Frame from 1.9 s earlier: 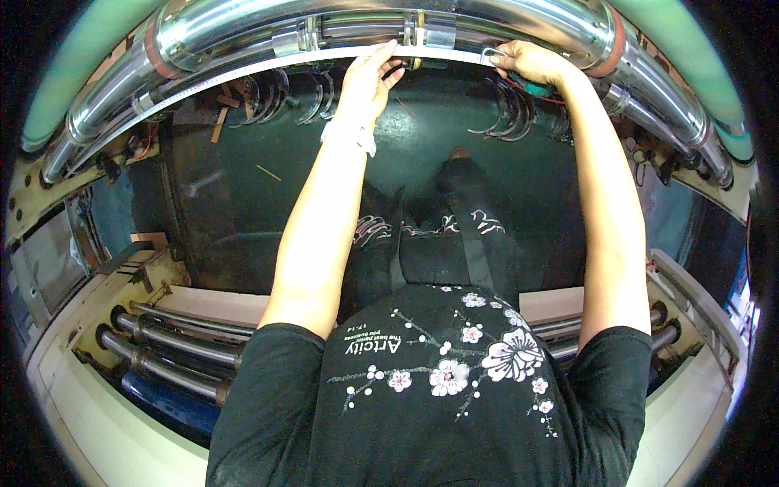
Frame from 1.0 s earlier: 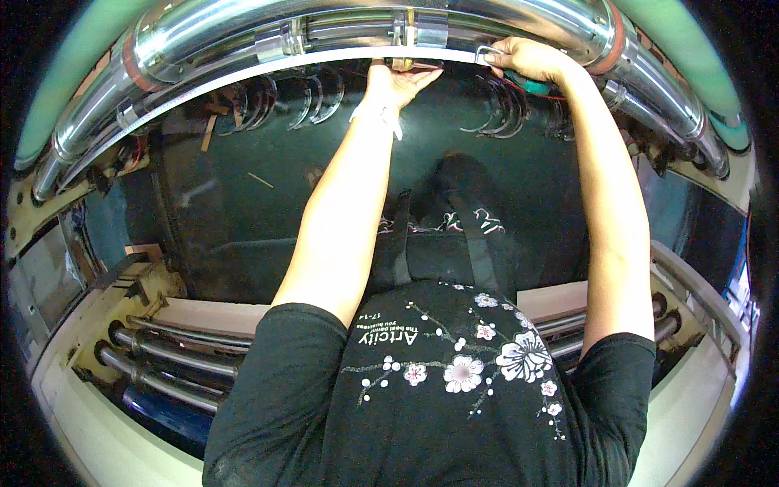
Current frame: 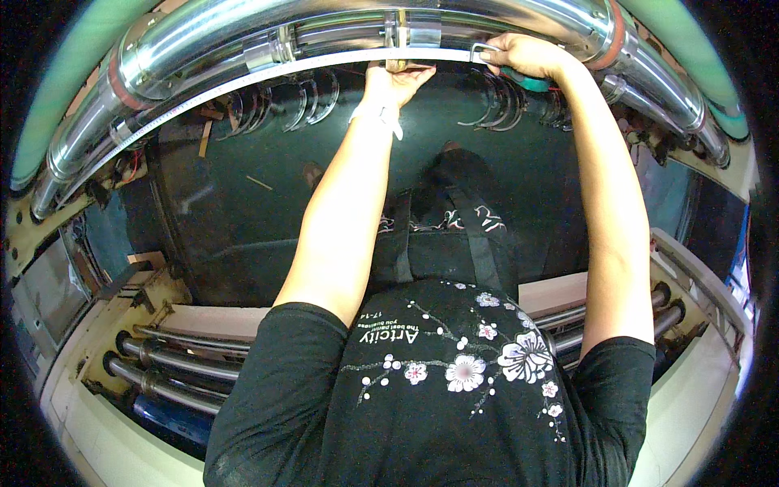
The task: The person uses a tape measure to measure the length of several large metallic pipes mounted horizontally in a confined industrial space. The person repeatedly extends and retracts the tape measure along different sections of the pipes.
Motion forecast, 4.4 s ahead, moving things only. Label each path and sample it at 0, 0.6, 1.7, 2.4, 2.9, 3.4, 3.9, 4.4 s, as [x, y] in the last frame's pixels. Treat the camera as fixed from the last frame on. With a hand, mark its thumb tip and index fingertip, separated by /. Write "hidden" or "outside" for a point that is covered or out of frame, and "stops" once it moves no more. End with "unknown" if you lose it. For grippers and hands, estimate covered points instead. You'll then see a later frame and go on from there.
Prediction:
green tape measure: [528, 82] [529, 92] [373, 276] [336, 334] [326, 338] [281, 330] [264, 323] [280, 302]
metal hex key: [481, 49] [479, 58] [448, 68] [439, 60] [439, 67] [423, 71] [419, 76] [420, 77]
left hand: [382, 46]/[410, 41] [373, 79]/[400, 85] [325, 257]/[345, 256] [317, 307]/[323, 302] [303, 323]/[313, 320] [263, 314]/[270, 315] [245, 312]/[247, 309] [259, 277]/[264, 276]
right hand: [480, 57]/[501, 69] [483, 69]/[499, 81] [456, 81]/[463, 82] [447, 66]/[460, 62] [442, 70]/[451, 77] [432, 65]/[386, 74] [409, 78]/[395, 77] [397, 82]/[390, 82]

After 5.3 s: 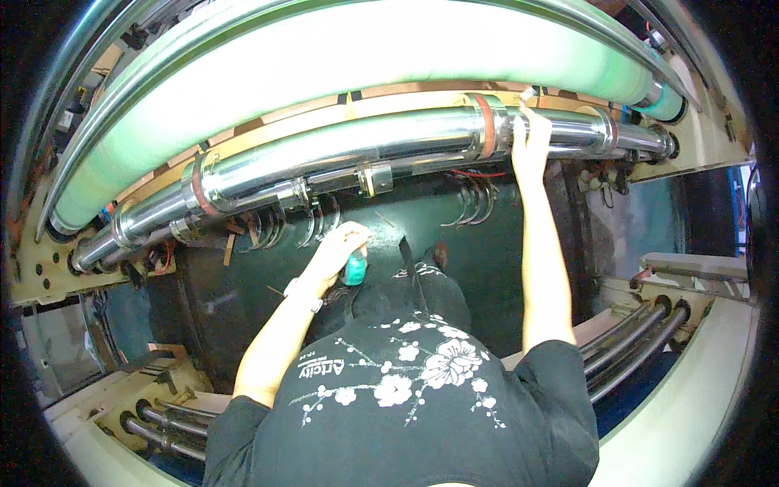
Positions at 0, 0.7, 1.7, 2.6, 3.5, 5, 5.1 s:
green tape measure: [354, 267] [341, 187] hidden hidden [336, 295] [327, 326] [325, 321]
metal hex key: [525, 102] [363, 99] [349, 102] [408, 148] [393, 169] [401, 175] [401, 171]
steel ring with red band: [486, 125] [371, 136] [361, 145] [367, 139] [358, 141] stops
left hand: [366, 236]/[369, 237] [370, 163]/[354, 110] [366, 167]/[356, 109] [367, 169]/[352, 107] [346, 273]/[325, 246] [325, 296]/[306, 286] [324, 295]/[305, 285]
right hand: [517, 121]/[525, 110] [376, 108]/[381, 106] [363, 111]/[369, 109] [420, 148]/[430, 147] [393, 176]/[383, 192] [405, 174]/[395, 193] [404, 173]/[395, 193]

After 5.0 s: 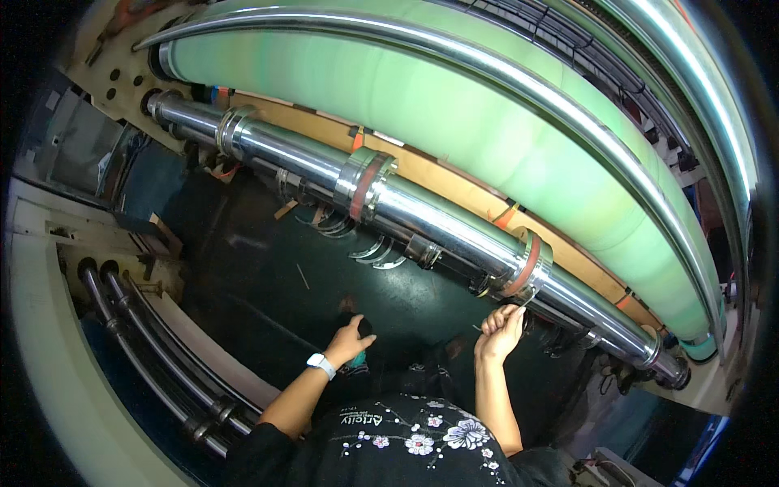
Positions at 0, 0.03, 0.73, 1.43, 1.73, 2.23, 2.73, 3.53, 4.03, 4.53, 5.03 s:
green tape measure: [357, 359] [358, 355] [364, 348] [313, 330] [309, 302] [296, 277] [293, 267] [276, 269] [267, 274] [258, 271] [268, 258]
metal hex key: [523, 306] [525, 303] [423, 281] [410, 258] [409, 257] [428, 260] [444, 241] [362, 226] [352, 221] stops
left hand: [375, 336]/[361, 314] [375, 334]/[361, 312] [385, 332]/[377, 309] [333, 311]/[322, 286] [331, 287]/[327, 262] [317, 268]/[318, 245] [317, 258]/[319, 238] [300, 262]/[302, 245] [290, 265]/[290, 248] [278, 256]/[277, 243] [287, 245]/[290, 233]
right hand: [526, 306]/[508, 314] [527, 306]/[509, 314] [430, 294]/[430, 303] [411, 265]/[409, 269] [412, 263]/[407, 272] [430, 264]/[440, 268] [437, 257]/[440, 261] [366, 225]/[359, 226] [356, 222]/[351, 226] [350, 223]/[343, 232] [361, 222]/[351, 228]

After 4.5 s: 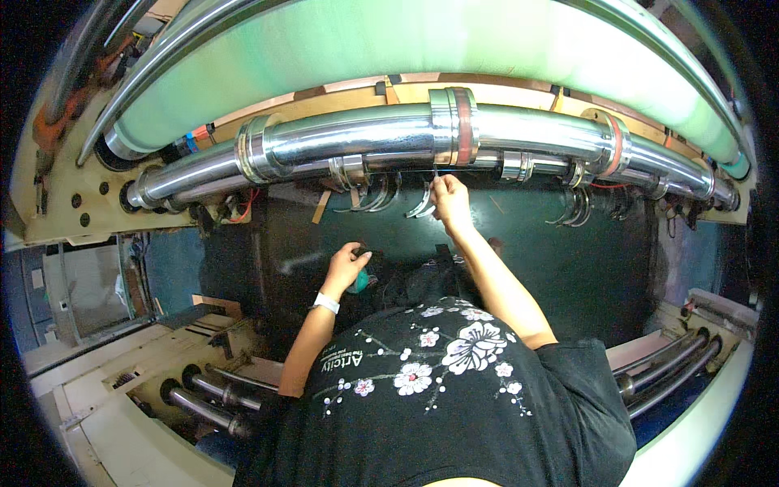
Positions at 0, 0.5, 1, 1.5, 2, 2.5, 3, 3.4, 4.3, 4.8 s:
green tape measure: [358, 281] [359, 262] [307, 257] [300, 261] [323, 250] [345, 262] [358, 252] [351, 263] [332, 212] [352, 199]
metal hex key: [436, 178] [442, 178] [434, 179] [422, 164] [458, 186] [493, 201] [404, 210] [401, 221] [570, 213] [552, 203]
small steel shaft collar: [517, 166] [517, 166] [517, 166] [517, 166] [517, 166] [511, 167] [413, 170] [395, 168] [394, 162] [394, 162]
left hand: [371, 253]/[359, 243] [372, 239]/[364, 225] [327, 239]/[322, 224] [320, 243]/[315, 226] [346, 233]/[342, 215] [366, 243]/[358, 226] [382, 230]/[374, 214] [372, 237]/[358, 215] [353, 194]/[348, 194] [367, 171]/[360, 171]
right hand: [433, 179]/[431, 192] [446, 173]/[441, 184] [437, 173]/[433, 178] [430, 161]/[429, 151] [464, 191]/[461, 190] [520, 174]/[506, 181] [429, 173]/[416, 178] [416, 181]/[404, 189] [587, 178]/[587, 180] [567, 175]/[563, 183]

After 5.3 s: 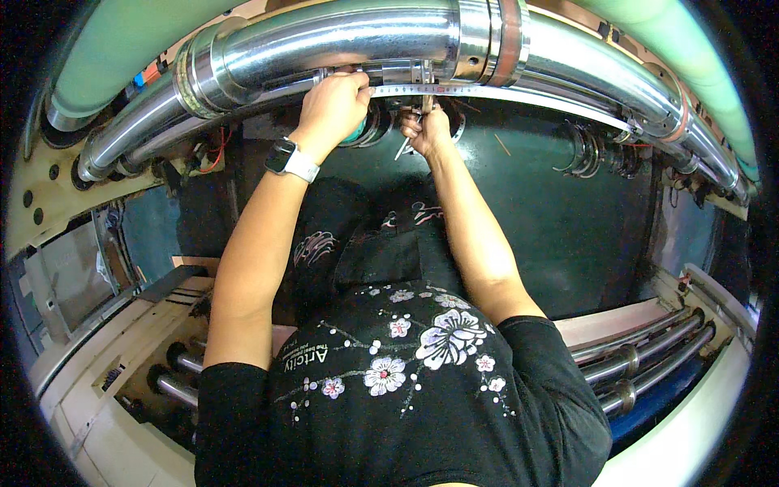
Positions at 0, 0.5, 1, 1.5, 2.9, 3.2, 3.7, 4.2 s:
green tape measure: [354, 129] [349, 129] [351, 131] [346, 157] [227, 241] [225, 238] [232, 234] [231, 231]
metal hex key: [403, 146] [391, 142] [391, 144] [406, 147] [325, 131] [352, 126] [313, 126] [347, 131]
small steel shaft collar: [411, 75] [401, 75] [396, 75] [395, 89] stops
left hand: [370, 91]/[359, 90] [370, 92]/[358, 90] [371, 92]/[359, 91] [382, 126]/[366, 124] [242, 220]/[238, 221] [241, 217]/[235, 218] [249, 212]/[243, 211] [249, 211]/[244, 210]
right hand: [431, 97]/[410, 105] [419, 99]/[403, 102] [415, 101]/[403, 103] [414, 132]/[416, 139] [348, 124]/[328, 126] [353, 127]/[339, 137] [346, 123]/[309, 117] [350, 131]/[330, 145]

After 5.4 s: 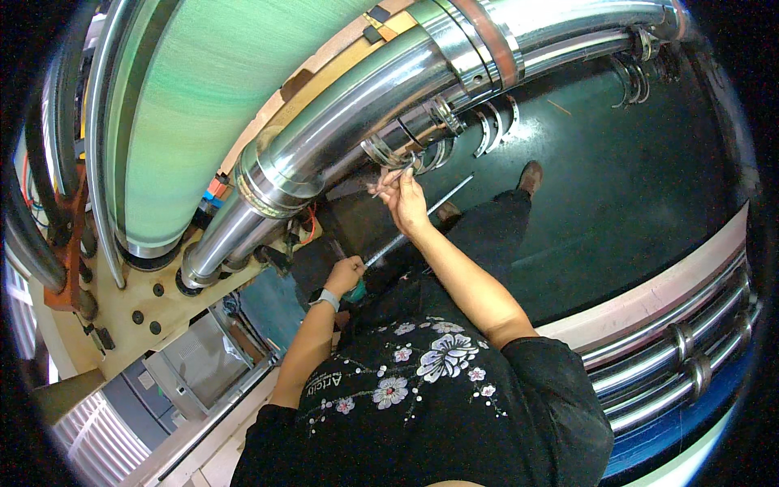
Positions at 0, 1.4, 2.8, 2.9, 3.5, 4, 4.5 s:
green tape measure: [354, 290] [378, 277] [337, 275] [337, 277] [368, 243] [417, 190] [412, 176]
metal hex key: [392, 180] [450, 151] [371, 195] [359, 191] [383, 231] [521, 201] [531, 152]
small steel shaft collar: [388, 146] [388, 146] [350, 174] [344, 181] hidden hidden hidden
left hand: [364, 269]/[361, 268] [381, 257]/[378, 259] [350, 258]/[346, 257] [350, 258]/[346, 257] [398, 217]/[400, 208] [427, 150]/[422, 150] [419, 133]/[412, 133]
right hand: [412, 168]/[390, 180] [438, 151]/[457, 155] [359, 178]/[365, 185] [341, 190]/[349, 191] [360, 242]/[357, 236] [489, 207]/[478, 209] [518, 161]/[520, 172]

